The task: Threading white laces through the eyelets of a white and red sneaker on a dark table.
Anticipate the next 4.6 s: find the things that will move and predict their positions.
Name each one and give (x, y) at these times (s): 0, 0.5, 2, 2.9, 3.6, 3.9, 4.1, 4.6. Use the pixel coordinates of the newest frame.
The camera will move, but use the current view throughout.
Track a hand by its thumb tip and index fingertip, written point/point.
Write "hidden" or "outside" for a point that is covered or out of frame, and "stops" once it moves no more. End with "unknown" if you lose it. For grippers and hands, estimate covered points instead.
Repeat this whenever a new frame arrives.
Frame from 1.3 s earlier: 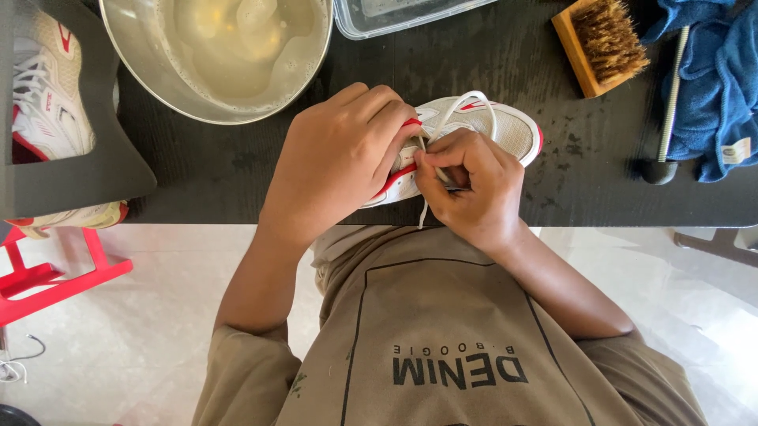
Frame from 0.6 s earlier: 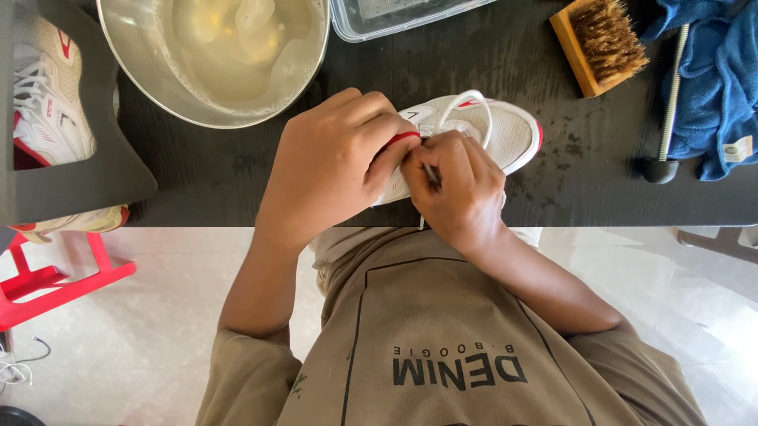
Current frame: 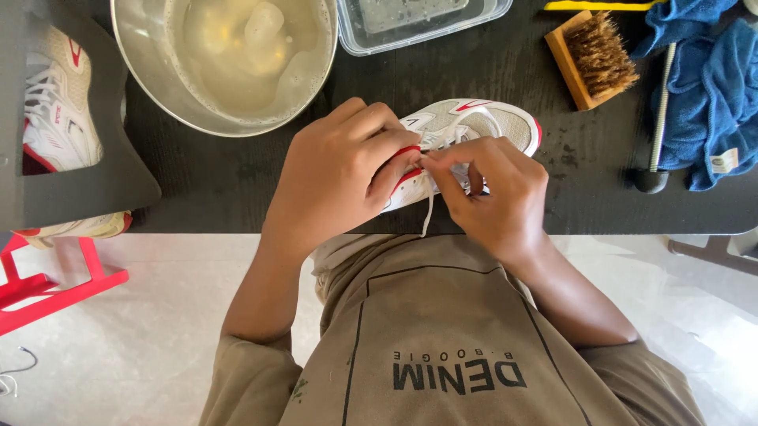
white and red sneaker: (420, 156) (415, 176) (418, 183) (417, 179) (418, 175) (417, 177) (417, 180) (412, 174)
white shoelace: (434, 156) (443, 188) (441, 182) (438, 174) (442, 136) (437, 142) (436, 169) (435, 148)
left hand: (412, 144)/(412, 149) (400, 169)/(407, 164) (397, 147)/(374, 167) (389, 151)/(373, 166) (393, 151)/(371, 164) (395, 150)/(372, 163) (399, 148)/(373, 164) (408, 227)/(379, 233)
right hand: (431, 154)/(440, 166) (427, 156)/(420, 139) (421, 169)/(439, 155) (444, 133)/(460, 151) (477, 87)/(479, 99) (450, 106)/(446, 94) (420, 152)/(442, 156) (437, 112)/(465, 127)

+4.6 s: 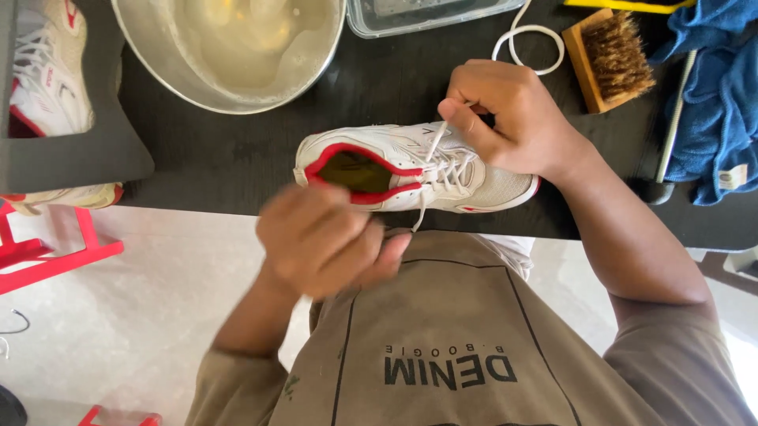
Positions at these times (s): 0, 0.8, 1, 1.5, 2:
white shoelace: (438, 142) (432, 155) (430, 154) (470, 155) (451, 113)
left hand: (403, 222)/(374, 226) (403, 222)/(390, 246) (400, 231)/(379, 252) (464, 184)/(442, 174) (424, 144)/(401, 170)
right hand: (444, 104)/(471, 123) (425, 114)/(470, 134) (428, 107)/(469, 131) (489, 142)/(466, 152) (530, 18)/(517, 30)

